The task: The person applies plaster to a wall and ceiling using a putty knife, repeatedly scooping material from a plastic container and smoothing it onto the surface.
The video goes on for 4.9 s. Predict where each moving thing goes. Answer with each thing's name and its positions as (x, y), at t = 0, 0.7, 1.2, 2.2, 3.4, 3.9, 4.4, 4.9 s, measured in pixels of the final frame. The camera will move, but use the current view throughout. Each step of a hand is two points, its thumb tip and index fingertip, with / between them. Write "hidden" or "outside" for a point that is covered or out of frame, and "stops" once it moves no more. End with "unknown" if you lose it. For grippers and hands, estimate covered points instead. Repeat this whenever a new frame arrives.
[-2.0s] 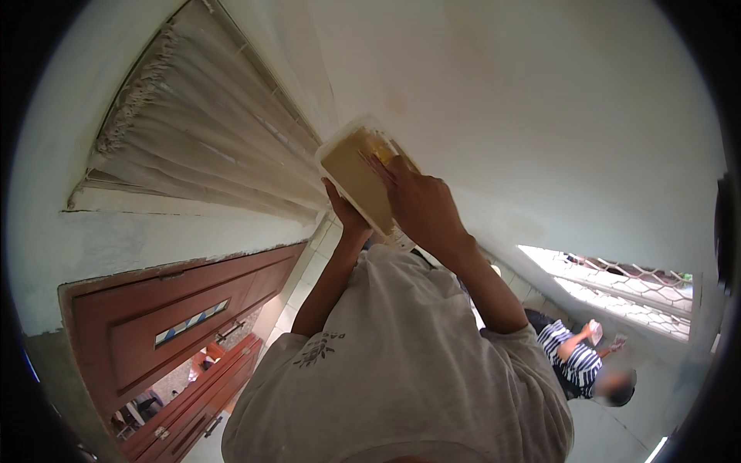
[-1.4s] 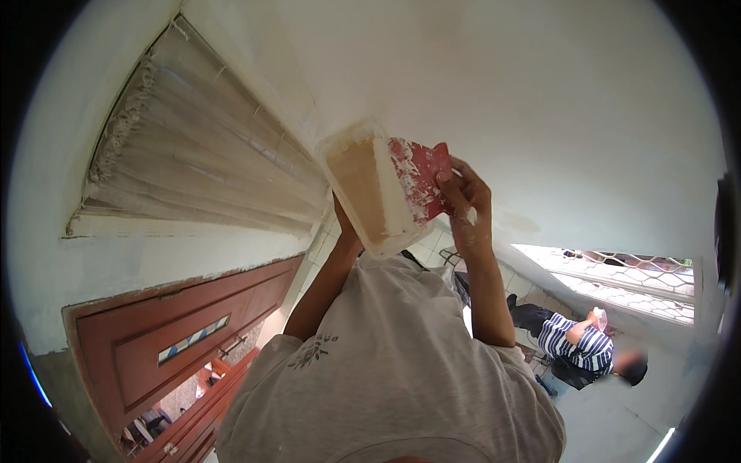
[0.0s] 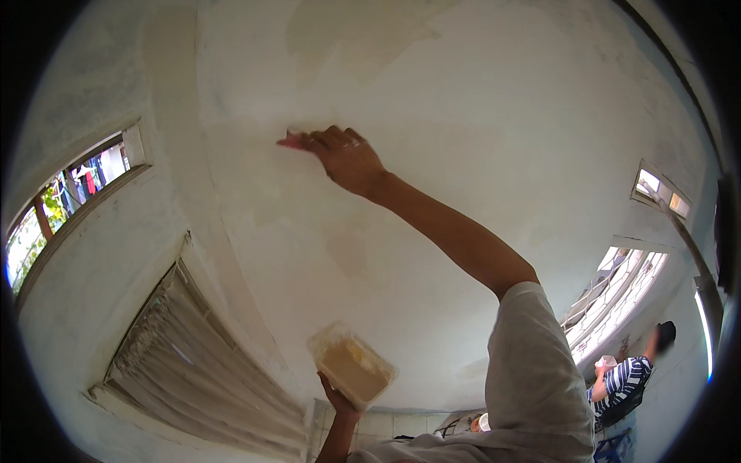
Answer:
clear plastic plaster container: (352, 367) (334, 377) (329, 377) (335, 371) (328, 386) (324, 398) (330, 400) (342, 390)
red putty knife: (298, 139) (277, 149) (285, 140) (310, 82) (271, 220) (331, 388) (344, 390) (383, 350)
left hand: (318, 374)/(341, 358) (304, 388)/(323, 370) (302, 389)/(320, 371) (305, 384)/(323, 366) (294, 398)/(310, 378) (291, 412)/(304, 392) (303, 405)/(320, 386) (325, 390)/(339, 374)
right hand: (331, 144)/(305, 131) (304, 154)/(286, 139) (312, 147)/(293, 130) (340, 97)/(312, 86) (289, 238)/(283, 225) (344, 391)/(341, 380) (356, 386)/(358, 377) (393, 358)/(366, 356)

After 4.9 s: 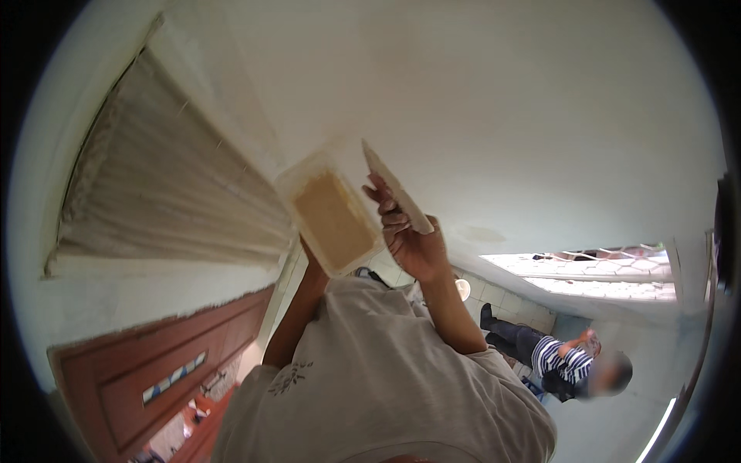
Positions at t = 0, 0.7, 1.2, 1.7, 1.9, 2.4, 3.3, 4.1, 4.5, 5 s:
clear plastic plaster container: (331, 215) (332, 177) (323, 197) (305, 203) (304, 206) (298, 208) (312, 201) (346, 222) (363, 208) (416, 183)
red putty knife: (396, 189) hidden outside hidden outside hidden outside (361, 215) (426, 200) (646, 70)
left hand: (310, 210)/(333, 193) (291, 185)/(323, 166) (285, 206)/(314, 187) (272, 215)/(298, 194) (271, 220)/(296, 200) (264, 223)/(288, 201) (269, 203)/(299, 177) (309, 208)/(348, 193) (346, 200)/(377, 190) (392, 174)/(413, 159)

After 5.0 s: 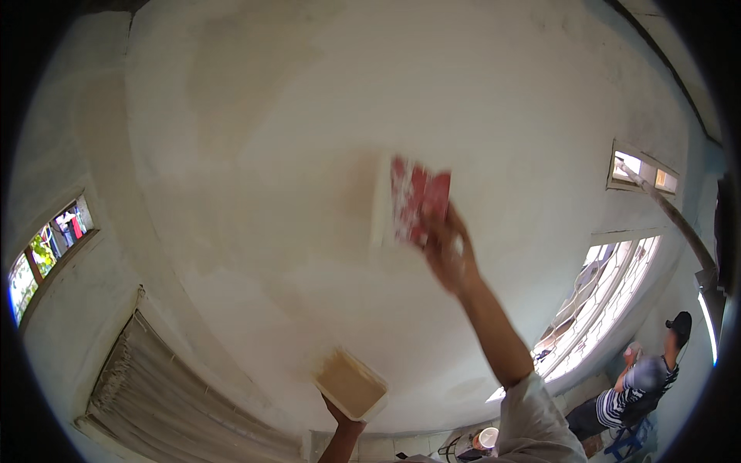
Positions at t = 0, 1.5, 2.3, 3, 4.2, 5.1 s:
clear plastic plaster container: (351, 385) (320, 404) (330, 401) (331, 407) (303, 406) (308, 438)
red putty knife: (410, 203) (324, 103) (306, 86) (300, 90) (285, 328) (309, 436)
left hand: (329, 386)/(341, 370) (292, 411)/(313, 395) (300, 412)/(322, 396) (303, 416)/(325, 399) (269, 411)/(286, 390) (276, 435)/(298, 418)
right hand: (433, 208)/(426, 189) (355, 118)/(331, 98) (340, 101)/(316, 84) (335, 99)/(312, 81) (302, 324)/(306, 325) (325, 435)/(318, 419)

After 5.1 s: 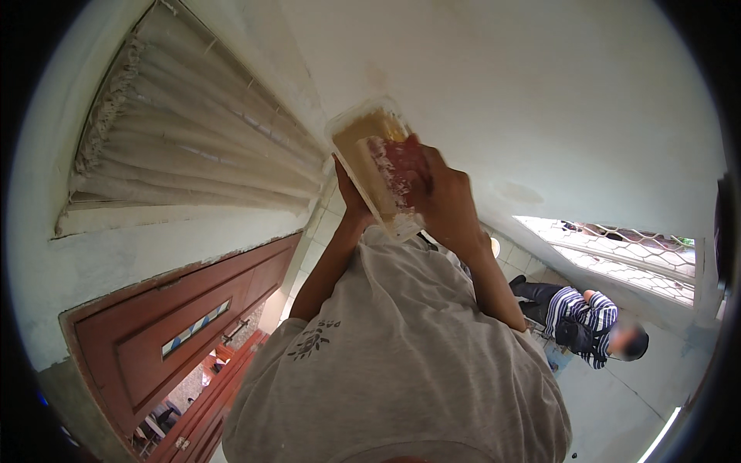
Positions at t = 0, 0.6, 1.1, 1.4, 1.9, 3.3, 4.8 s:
clear plastic plaster container: (375, 168) (421, 155) (463, 162) (455, 158) (435, 148) (422, 98) (433, 105)
red putty knife: (394, 172) (498, 148) (536, 151) (482, 170) (499, 154) hidden hidden
left hand: (334, 153)/(374, 136) (403, 138)/(431, 129) (430, 137)/(463, 130) (423, 140)/(456, 134) (411, 128)/(450, 127) (388, 93)/(409, 85) (396, 98)/(427, 89)
right hand: (417, 180)/(415, 152) (512, 173)/(482, 146) (547, 166)/(549, 156) (491, 181)/(497, 176) (520, 163)/(512, 150) unknown

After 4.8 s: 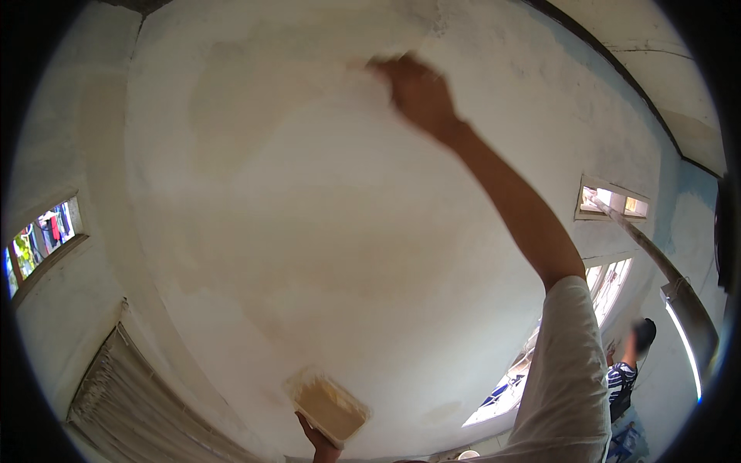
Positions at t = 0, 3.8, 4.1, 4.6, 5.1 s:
clear plastic plaster container: (328, 406) (286, 453) outside outside outside
red putty knife: (377, 66) (282, 365) (288, 456) outside (322, 459)
left hand: (297, 413)/(318, 396) (250, 459)/(267, 438) outside outside outside
right hand: (406, 81)/(383, 64) (298, 358)/(297, 365) (295, 440)/(294, 439) outside (329, 444)/(316, 439)

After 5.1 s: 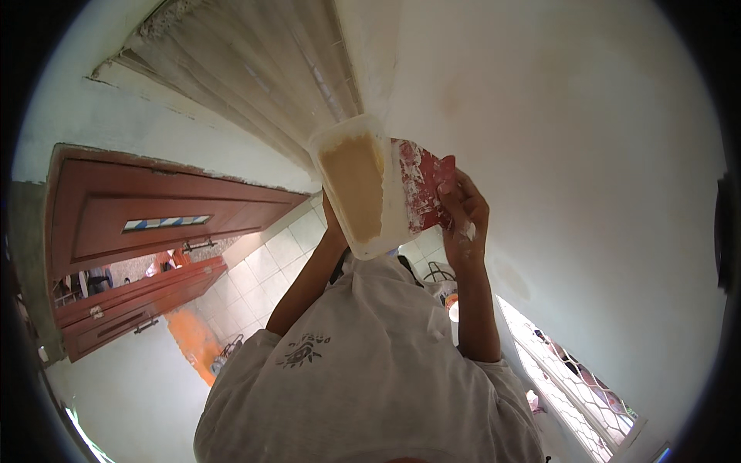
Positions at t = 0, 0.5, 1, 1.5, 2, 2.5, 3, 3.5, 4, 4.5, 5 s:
clear plastic plaster container: (359, 188) (377, 160) (370, 114) (358, 115) (374, 94) (380, 88) (374, 92) (378, 94) (352, 110) (379, 161) (378, 171)
red putty knife: (420, 188) (446, 142) hidden hidden hidden hidden hidden hidden (447, 22) (376, 154) (436, 169)
left hand: (328, 179)/(360, 166) (337, 152)/(372, 136) (322, 117)/(356, 99) (315, 121)/(348, 105) (326, 97)/(363, 83) (332, 91)/(370, 78) (325, 94)/(360, 81) (329, 96)/(366, 84) (303, 107)/(338, 93) (326, 140)/(364, 131) (339, 145)/(377, 138)
right hand: (444, 185)/(442, 166) (471, 150)/(452, 123) unknown

